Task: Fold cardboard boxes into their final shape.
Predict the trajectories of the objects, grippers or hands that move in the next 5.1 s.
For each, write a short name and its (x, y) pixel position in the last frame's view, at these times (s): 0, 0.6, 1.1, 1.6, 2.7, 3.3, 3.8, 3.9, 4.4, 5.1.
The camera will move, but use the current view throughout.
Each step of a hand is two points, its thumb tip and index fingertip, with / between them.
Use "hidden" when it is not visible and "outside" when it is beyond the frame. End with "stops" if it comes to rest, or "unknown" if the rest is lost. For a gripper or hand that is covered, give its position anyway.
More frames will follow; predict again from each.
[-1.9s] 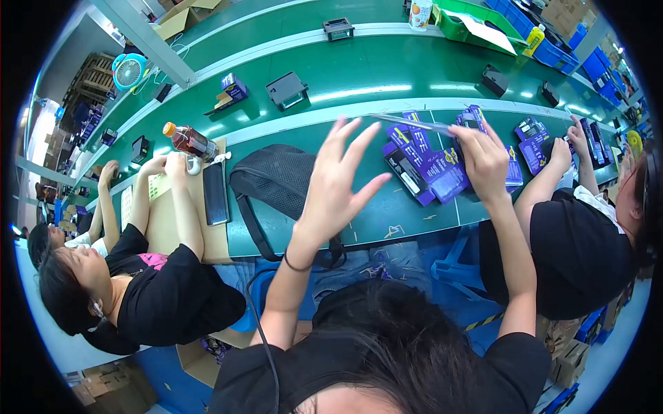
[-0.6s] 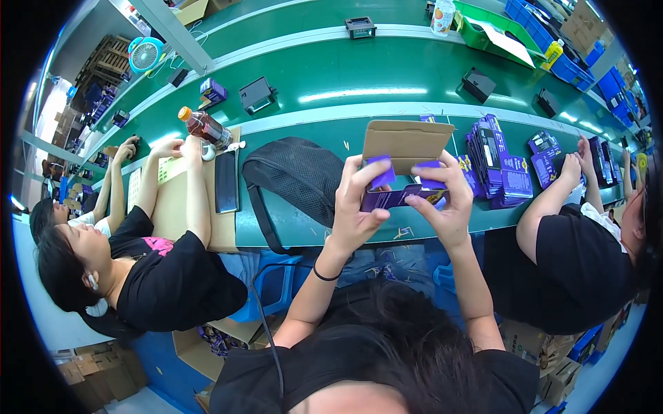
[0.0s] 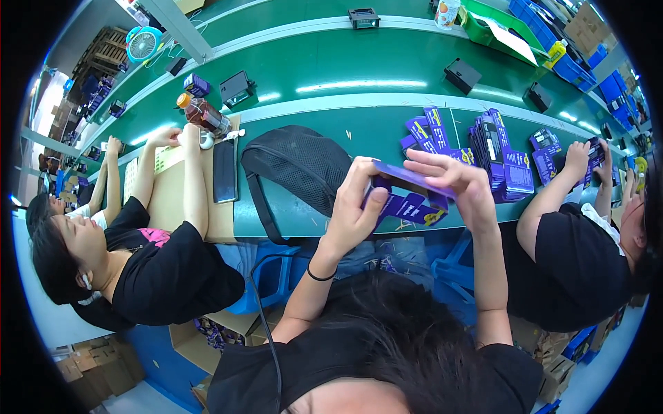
purple cardboard box: (408, 195) (403, 191) (403, 199) (397, 197) (391, 205) (391, 202) (354, 185) (349, 184) (347, 182) (310, 72)
left hand: (389, 188)/(389, 169) (378, 202)/(386, 162) (382, 197)/(395, 182) (392, 205)/(389, 178) (403, 219)/(380, 184) (403, 218)/(385, 186) (380, 206)/(367, 178) (378, 205)/(364, 177) (373, 195)/(362, 173) (294, 192)/(262, 169)
right hand: (436, 187)/(425, 170) (428, 202)/(421, 195) (430, 219)/(419, 206) (417, 206)/(416, 189) (419, 212)/(415, 205) (416, 216)/(410, 206) (384, 201)/(375, 185) (381, 201)/(373, 185) (376, 182)/(367, 164) (437, 182)/(447, 146)

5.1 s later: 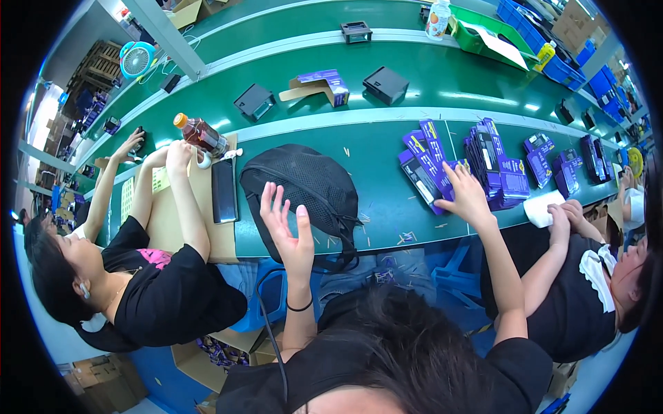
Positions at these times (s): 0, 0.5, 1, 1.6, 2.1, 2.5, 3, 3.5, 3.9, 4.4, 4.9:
purple cardboard box: (435, 174) (433, 171) (434, 205) (400, 184) (405, 188) (406, 194) (408, 226) (415, 229) (422, 233) (418, 228) (415, 230)
left hand: (301, 210)/(266, 187) (345, 212)/(317, 179) (406, 211)/(429, 179) (379, 211)/(393, 182) (386, 225)/(374, 180) (398, 228)/(383, 189) (393, 220)/(386, 201) (402, 228)/(385, 186) (405, 239)/(392, 187) (407, 227)/(412, 204) (393, 218)/(402, 201)
right hand: (438, 194)/(446, 158) (448, 187)/(451, 158) (447, 190)/(436, 167) (427, 177)/(440, 151) (413, 227)/(439, 192) (416, 224)/(423, 185) (435, 235)/(419, 220) (437, 235)/(421, 219) (445, 232)/(433, 215) (442, 232)/(432, 221) (448, 223)/(444, 204)

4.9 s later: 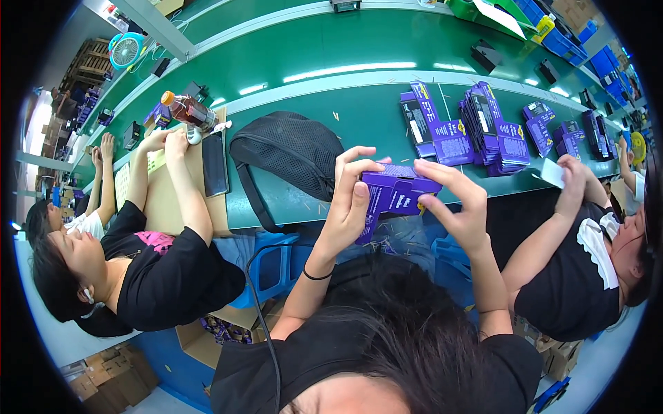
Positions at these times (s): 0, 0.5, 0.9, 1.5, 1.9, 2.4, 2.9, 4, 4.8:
purple cardboard box: (395, 197) (390, 203) (392, 216) (387, 220) (375, 210) (379, 203) (383, 198) (153, 115) (153, 115)
purple cardboard box: (439, 132) (439, 132) (439, 132) (439, 132) (439, 132) (439, 132) (439, 132) (435, 136) (387, 147)
left hand: (370, 185)/(382, 166) (377, 195)/(388, 185) (375, 196)/(385, 187) (368, 197)/(376, 186) (374, 199)/(379, 189) (383, 207)/(386, 196) (391, 214)/(394, 205) (330, 175)/(296, 137) (371, 175)/(364, 122)
right hand: (431, 190)/(425, 169) (430, 192)/(417, 187) (413, 208)/(418, 198) (412, 220)/(413, 205) (400, 203)/(397, 195) (404, 209)/(402, 207) (409, 207)/(406, 201) (442, 163)/(439, 144) (393, 178)/(404, 149)

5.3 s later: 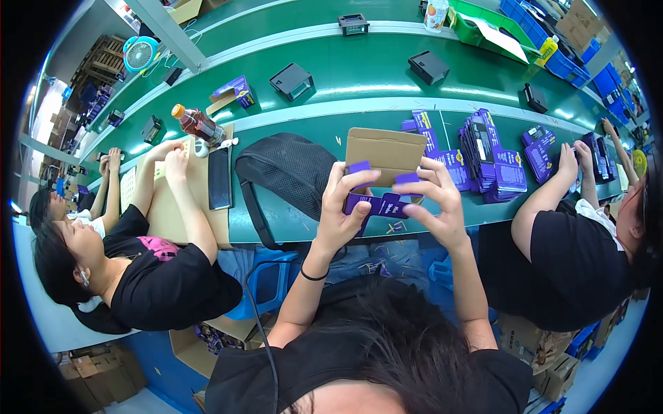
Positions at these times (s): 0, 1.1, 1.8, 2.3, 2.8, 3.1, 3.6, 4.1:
purple cardboard box: (382, 178) (391, 212) (391, 221) (388, 228) (385, 230) (384, 234) (387, 243) (387, 248)
left hand: (375, 206)/(374, 170) (377, 217)/(374, 173) (372, 207)/(387, 193) (373, 211)/(378, 196) (391, 227)/(390, 204) (388, 226)/(383, 197) (391, 229)/(393, 199) (393, 228)/(402, 217)
right hand: (402, 206)/(410, 168) (419, 202)/(416, 194) (421, 218)/(409, 203) (424, 219)/(408, 195) (419, 234)/(412, 224) (416, 229)/(411, 218) (426, 234)/(425, 224) (420, 239)/(415, 229)

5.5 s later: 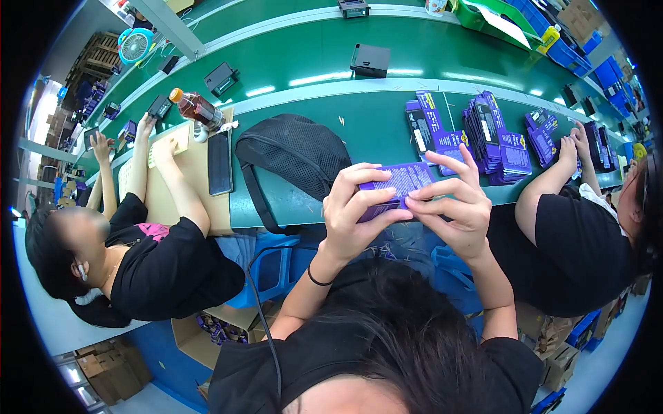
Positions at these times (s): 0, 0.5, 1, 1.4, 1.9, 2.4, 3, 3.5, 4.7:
purple cardboard box: (396, 189) (397, 188) (378, 45) (198, 61) stops
purple cardboard box: (438, 138) (438, 138) (438, 138) (432, 136) (418, 144) (384, 139) (400, 151) (401, 185) (396, 197)
left hand: (405, 210)/(394, 192) (407, 209)/(399, 193) (356, 157)/(317, 122) (328, 179)/(304, 148) (406, 169)/(416, 124) (367, 173)/(369, 127) (389, 188)/(374, 145) (380, 179)/(380, 161) (386, 194)/(398, 167)
right hand: (413, 206)/(409, 202) (412, 207)/(409, 198) (416, 53)/(408, 50) (425, 174)/(432, 136) (434, 143)/(424, 123) (390, 175)/(396, 155) (412, 193)/(411, 161) (434, 189)/(418, 159) (416, 205)/(403, 170)

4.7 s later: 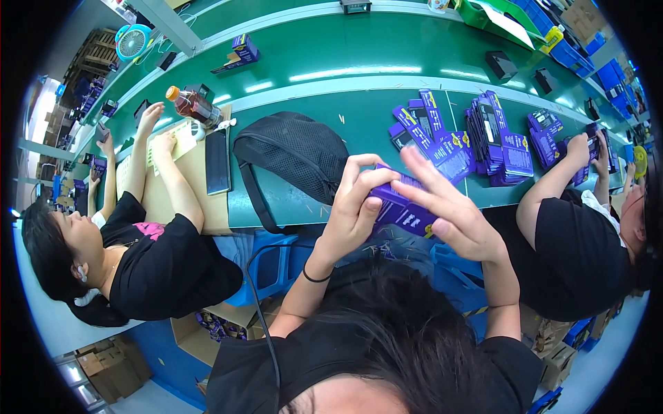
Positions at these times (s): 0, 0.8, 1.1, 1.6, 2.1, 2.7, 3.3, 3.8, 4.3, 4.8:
purple cardboard box: (399, 204) (387, 184) (391, 181) (390, 181) (367, 37) stops
purple cardboard box: (437, 148) (437, 148) (437, 148) (437, 148) (431, 142) (433, 145) (400, 138) (389, 139) (394, 143) (399, 188)
left hand: (388, 199)/(401, 169) (378, 182)/(379, 169) (380, 190)/(379, 172) (378, 178)/(375, 150) (312, 177)/(281, 147) (395, 170)/(391, 128) (346, 158)/(391, 136) (361, 175)/(363, 133) (379, 171)/(358, 140) (387, 191)/(384, 169)
right hand: (418, 210)/(407, 175) (405, 193)/(401, 176) (410, 198)/(405, 189) (393, 176)/(385, 160) (423, 175)/(421, 133) (423, 168)/(419, 149) (410, 158)/(416, 127) (403, 194)/(432, 150) (408, 181)/(425, 137) (433, 178)/(421, 148)

